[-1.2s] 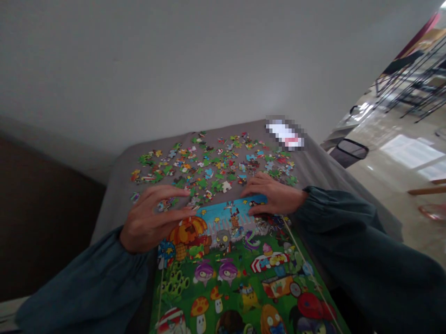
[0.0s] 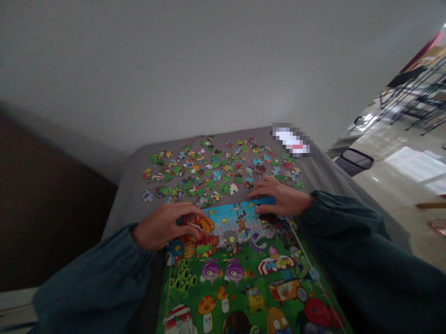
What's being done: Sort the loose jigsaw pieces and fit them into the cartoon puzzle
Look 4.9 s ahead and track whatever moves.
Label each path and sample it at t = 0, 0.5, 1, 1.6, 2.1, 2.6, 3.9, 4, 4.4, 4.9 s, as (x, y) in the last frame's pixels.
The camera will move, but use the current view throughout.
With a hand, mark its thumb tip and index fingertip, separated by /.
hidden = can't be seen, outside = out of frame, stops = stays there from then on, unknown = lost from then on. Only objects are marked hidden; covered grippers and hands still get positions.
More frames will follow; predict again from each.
yellow sunflower jigsaw piece: (196, 227) (193, 205) (179, 193) stops
orange patterned jigsaw piece: hidden hidden hidden hidden (190, 154) (192, 153) (232, 206) (235, 209) (237, 211) (239, 215)
red and blue jigsaw piece: hidden hidden hidden hidden (252, 165) (246, 182) (240, 206) (242, 209) (242, 212) (245, 214)
left hand: (204, 233)/(203, 223) (193, 209)/(199, 203) (185, 195)/(188, 188) (181, 194)/(188, 188) (189, 153)/(190, 149) (199, 154)/(197, 147) (232, 209)/(228, 208) (233, 209)/(231, 210) (236, 214)/(235, 213) (239, 220)/(235, 219)
right hand: (253, 214)/(247, 202) (256, 190)/(250, 189) (223, 167)/(220, 165) (187, 158)/(192, 162) (251, 160)/(249, 169) (246, 190)/(244, 178) (233, 210)/(230, 214) (234, 212)/(232, 216) (235, 215)/(235, 220) (235, 219)/(236, 225)

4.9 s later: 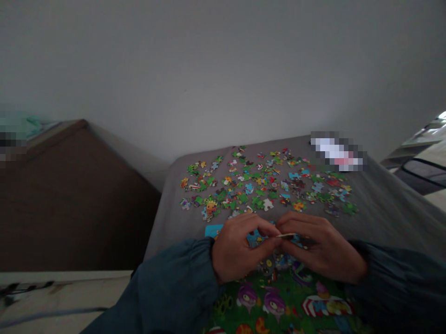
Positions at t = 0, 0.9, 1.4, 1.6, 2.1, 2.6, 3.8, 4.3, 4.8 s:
orange patterned jigsaw piece: (282, 236) (281, 234) (266, 227) (273, 269) (270, 217) (269, 220) (301, 314) (301, 299) (290, 272)
red and blue jigsaw piece: (289, 236) (285, 236) (273, 229) (280, 262) (275, 225) (273, 227) (307, 308) (307, 297) (302, 264)
left hand: (283, 242)/(278, 240) (267, 234)/(294, 218) (269, 234)/(274, 224) (255, 255)/(279, 253) (274, 219)/(266, 233) (274, 222)/(270, 239) unknown
right hand: (277, 239)/(278, 245) (274, 243)/(270, 239) (269, 238)/(267, 234) (278, 263)/(275, 256) (274, 231)/(269, 226) (272, 232)/(268, 228) (304, 315)/(297, 305) (313, 302)/(300, 296) (301, 225)/(291, 222)

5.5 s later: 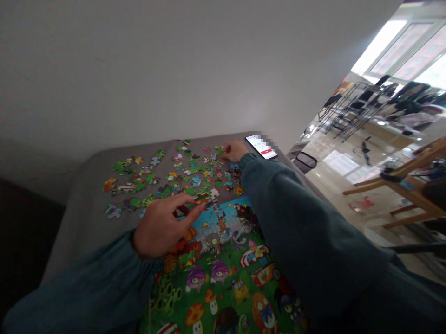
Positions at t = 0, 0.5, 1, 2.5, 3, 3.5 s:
orange patterned jigsaw piece: (199, 200) (249, 264) (264, 306) (266, 277) (264, 279) (261, 280)
red and blue jigsaw piece: (206, 198) (252, 255) (268, 293) (272, 273) stops
small multicolored jigsaw piece: (224, 152) (266, 284) (278, 312) hidden hidden hidden
left hand: (206, 204)/(198, 212) (249, 270)/(239, 280) (259, 303)/(252, 305) unknown
right hand: (223, 155)/(224, 154) (262, 293)/(262, 283) (275, 321)/(279, 311) (278, 295)/(270, 289) (257, 303)/(251, 305) (280, 324)/(268, 310)

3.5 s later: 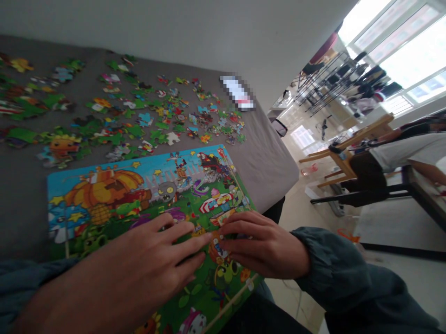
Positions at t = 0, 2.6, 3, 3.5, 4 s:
right hand: (230, 258)/(220, 248) (182, 160)/(166, 144) (177, 156)/(168, 151) (174, 154)/(169, 152) (173, 154)/(164, 148)

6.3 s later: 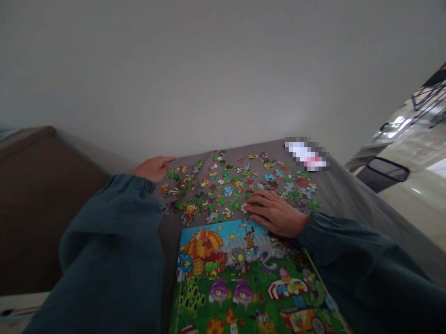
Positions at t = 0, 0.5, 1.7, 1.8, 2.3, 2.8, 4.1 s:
green and yellow jigsaw piece: hidden (170, 176) (174, 177) (174, 177) (187, 189) hidden outside
right hand: (251, 217)/(244, 210) (253, 217)/(245, 211) (256, 216)/(247, 213) (256, 216)/(247, 213) (257, 215)/(248, 212) (260, 212)/(252, 210) (261, 212)/(252, 210)

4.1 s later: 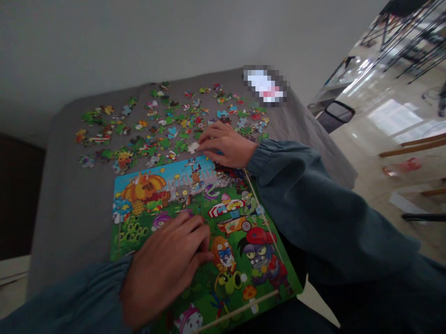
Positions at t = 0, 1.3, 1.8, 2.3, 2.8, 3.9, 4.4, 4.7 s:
green and yellow jigsaw piece: (210, 243) (220, 223) (219, 215) hidden hidden hidden hidden hidden
left hand: (207, 254)/(202, 256) (211, 261)/(227, 238) (215, 244)/(229, 227) (199, 222)/(217, 214) (206, 233)/(218, 223) (204, 227)/(221, 221) (209, 237)/(218, 222) (214, 244)/(222, 224)
right hand: (204, 153)/(197, 153) (209, 138)/(203, 139) (206, 137)/(203, 139) (213, 133)/(204, 131) (237, 112)/(230, 100) (235, 124)/(236, 109) (233, 125)/(235, 112) (233, 126)/(236, 113)

